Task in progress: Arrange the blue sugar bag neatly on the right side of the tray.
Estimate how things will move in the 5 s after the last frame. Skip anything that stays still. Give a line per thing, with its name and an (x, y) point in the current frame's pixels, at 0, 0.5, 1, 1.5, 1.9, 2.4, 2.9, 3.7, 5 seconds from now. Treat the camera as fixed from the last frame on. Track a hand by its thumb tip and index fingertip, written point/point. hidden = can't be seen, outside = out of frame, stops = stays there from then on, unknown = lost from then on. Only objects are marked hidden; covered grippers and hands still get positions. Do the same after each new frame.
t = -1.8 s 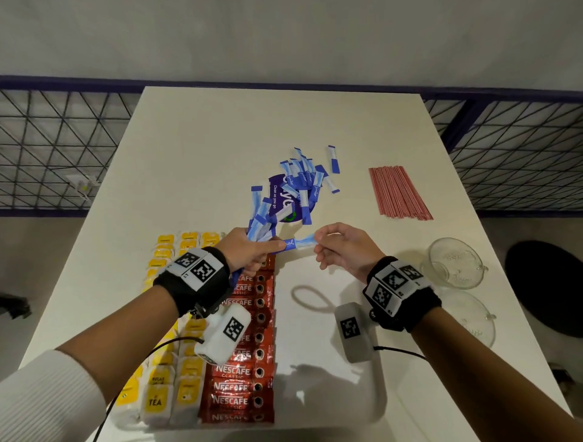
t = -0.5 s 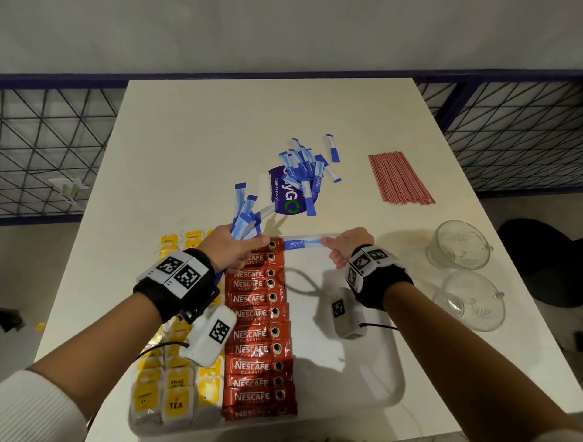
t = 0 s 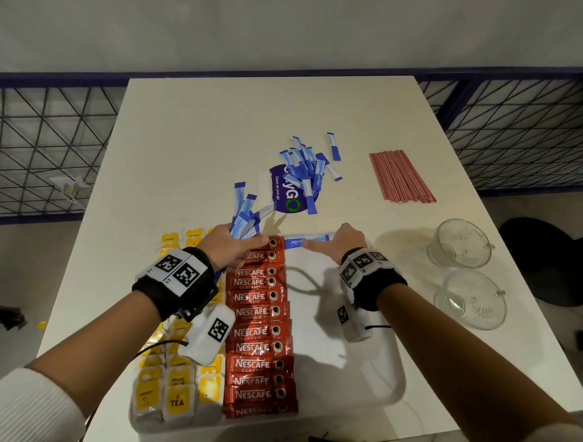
bunch of blue sugar sachets: (243, 221) (242, 222) (273, 233) (255, 222) (259, 222) (272, 233) (280, 228) (282, 228) (256, 230)
blue sugar sachet: hidden hidden (299, 229) (309, 230) (306, 234) (307, 256) (307, 252) (308, 250) (310, 248)
left hand: (268, 237)/(255, 241) (268, 238)/(249, 244) (294, 261)/(276, 258) (284, 224)/(295, 239) (286, 238)/(271, 242) (286, 247)/(272, 256) (290, 244)/(278, 247) (295, 245)/(282, 250) (284, 237)/(276, 261)
right hand: (298, 239)/(331, 239) (297, 240)/(333, 236) (300, 232)/(292, 207) (324, 236)/(324, 230) (326, 239)/(319, 229) (331, 253)/(333, 253) (322, 246)/(327, 249) (324, 238)/(334, 240) (309, 231)/(307, 232)

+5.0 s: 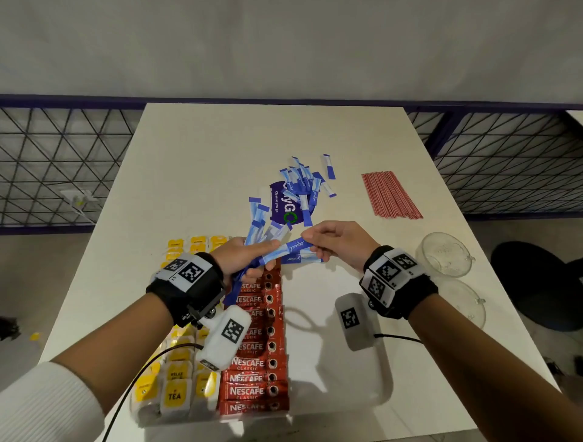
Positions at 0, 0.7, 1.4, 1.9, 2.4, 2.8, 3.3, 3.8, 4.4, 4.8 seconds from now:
bunch of blue sugar sachets: (256, 233) (271, 230) (277, 242) (281, 239) (288, 243) (285, 238) (281, 231) (251, 235) (266, 246) (271, 251)
blue sugar sachet: (286, 250) (300, 246) (311, 262) (307, 269) stops
blue sugar sachet: hidden hidden hidden hidden hidden hidden (297, 231) (289, 241) (302, 261) (307, 282)
left hand: (281, 241)/(273, 262) (297, 241)/(282, 252) (291, 264)/(274, 262) (290, 254)/(277, 256) (292, 259)/(276, 254) (296, 251)/(283, 247) (303, 238)/(302, 258) (275, 242)/(274, 260) (283, 261)/(273, 265) (279, 260)/(274, 260)
right hand: (303, 237)/(302, 237) (285, 260)/(295, 268) (332, 267)/(332, 265) (323, 270)/(330, 276) (318, 261)/(330, 273) (318, 258)/(331, 270) (304, 231)/(307, 228) (310, 237)/(312, 236) (319, 261)/(319, 252) (324, 284)/(329, 282)

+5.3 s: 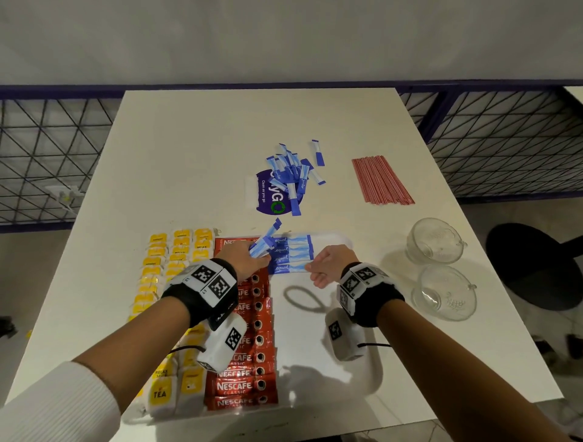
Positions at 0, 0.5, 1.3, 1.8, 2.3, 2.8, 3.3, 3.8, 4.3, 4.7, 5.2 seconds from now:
bunch of blue sugar sachets: (263, 243) (264, 242) (264, 227) (225, 238) (232, 264) (233, 256) (237, 258) (246, 245) (239, 235) (238, 234) (249, 259)
blue sugar sachet: hidden hidden (287, 217) (290, 244) (290, 287) (292, 277) stops
blue sugar sachet: hidden hidden hidden hidden hidden hidden hidden (264, 249) (283, 235) (289, 245) (291, 279)
left hand: (270, 253)/(262, 258) (271, 252)/(263, 257) (288, 240)/(263, 257) (248, 252)/(223, 264) (252, 276)/(232, 284) (252, 269)/(239, 275) (254, 272)/(238, 282) (264, 258)/(254, 274) (266, 235)/(261, 258) (266, 246)/(270, 244) (270, 267)/(255, 279)
right hand: (302, 268)/(315, 267) (302, 265)/(314, 268) (293, 215)/(294, 214) (313, 244)/(313, 246) (314, 291)/(314, 288) (309, 278)/(314, 281) (309, 277)/(312, 277) (294, 244)/(302, 248) (299, 227)/(302, 227) (309, 240)/(308, 240) (311, 275)/(316, 275)

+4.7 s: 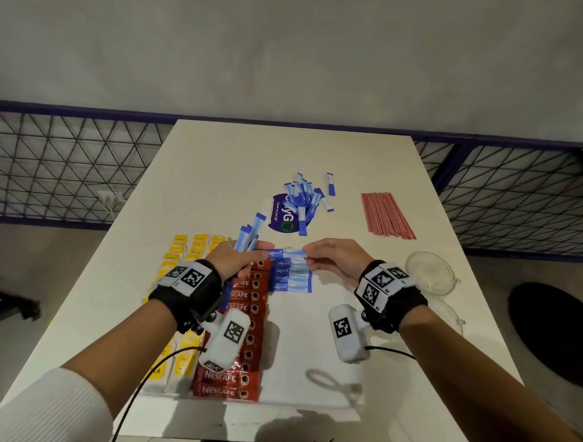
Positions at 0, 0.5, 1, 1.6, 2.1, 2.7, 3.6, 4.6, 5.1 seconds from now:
bunch of blue sugar sachets: (246, 239) (252, 261) (258, 267) (265, 273) (261, 274) (250, 255) (268, 281) (280, 291) (279, 276)
blue sugar sachet: (287, 253) (286, 285) (290, 299) (289, 295) stops
blue sugar sachet: hidden hidden hidden hidden hidden (279, 259) (287, 306) (292, 304) (287, 303)
left hand: (268, 252)/(272, 251) (269, 272)/(254, 279) (268, 276)/(255, 285) (274, 281)/(264, 287) (273, 282)/(266, 289) (274, 256)/(259, 281) (273, 284)/(264, 290) (280, 303)/(274, 291) (296, 295)/(281, 290)
right hand: (306, 252)/(304, 251) (305, 287)/(309, 285) (309, 306)/(312, 303) (301, 300)/(307, 300) (306, 290)/(317, 292) (295, 261)/(296, 261) (304, 310)/(311, 311) (304, 307)/(310, 314) (292, 275)/(298, 281)

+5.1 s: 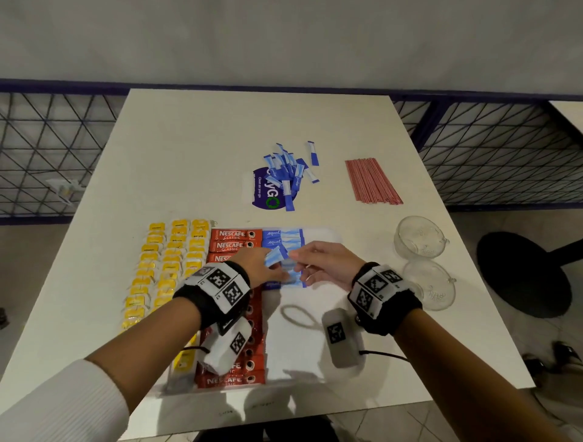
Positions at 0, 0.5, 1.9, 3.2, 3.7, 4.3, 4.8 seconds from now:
bunch of blue sugar sachets: (272, 257) (256, 258) (273, 278) (274, 268) (252, 258) (261, 256) (262, 264)
blue sugar sachet: (282, 254) (275, 258) (288, 294) stops
blue sugar sachet: hidden hidden hidden (280, 265) (277, 256) (284, 254) (286, 266)
left hand: (293, 274)/(277, 271) (287, 262)/(276, 275) (277, 291)/(266, 281) (294, 288)/(283, 288) (269, 250)/(271, 276) (278, 256)/(285, 249) (269, 265)/(261, 283)
right hand: (288, 255)/(294, 260) (288, 252)/(293, 251) (302, 294)/(308, 291) (280, 271)/(276, 257) (290, 255)/(300, 256) (297, 245)/(300, 251) (301, 262)/(304, 259)

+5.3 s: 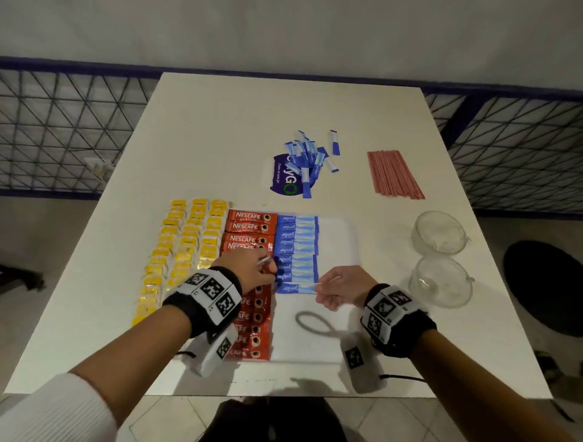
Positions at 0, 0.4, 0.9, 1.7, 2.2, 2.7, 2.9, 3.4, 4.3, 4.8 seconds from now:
bunch of blue sugar sachets: (265, 261) (281, 272) (281, 270) hidden hidden hidden hidden hidden hidden hidden
blue sugar sachet: hidden hidden hidden (283, 260) (289, 279) (298, 302) (297, 296) (295, 295) (293, 299) (293, 299)
blue sugar sachet: hidden hidden hidden hidden hidden hidden hidden hidden (260, 261) (265, 228)
left hand: (276, 273)/(273, 269) (288, 282)/(285, 278) (287, 284)/(283, 279) (301, 266)/(284, 272) (275, 270)/(275, 277) (280, 283)/(276, 279) (286, 292)/(279, 287) (285, 292)/(281, 281) (295, 205)/(291, 211) (257, 235)/(256, 215)
right hand: (314, 289)/(322, 288) (305, 289)/(316, 294) (304, 287)/(318, 291) (292, 258)/(298, 259) (309, 280)/(311, 280) (318, 303)/(321, 306) (308, 301)/(314, 303) (306, 294)/(317, 298) (265, 268)/(268, 255) (265, 254)/(263, 262)

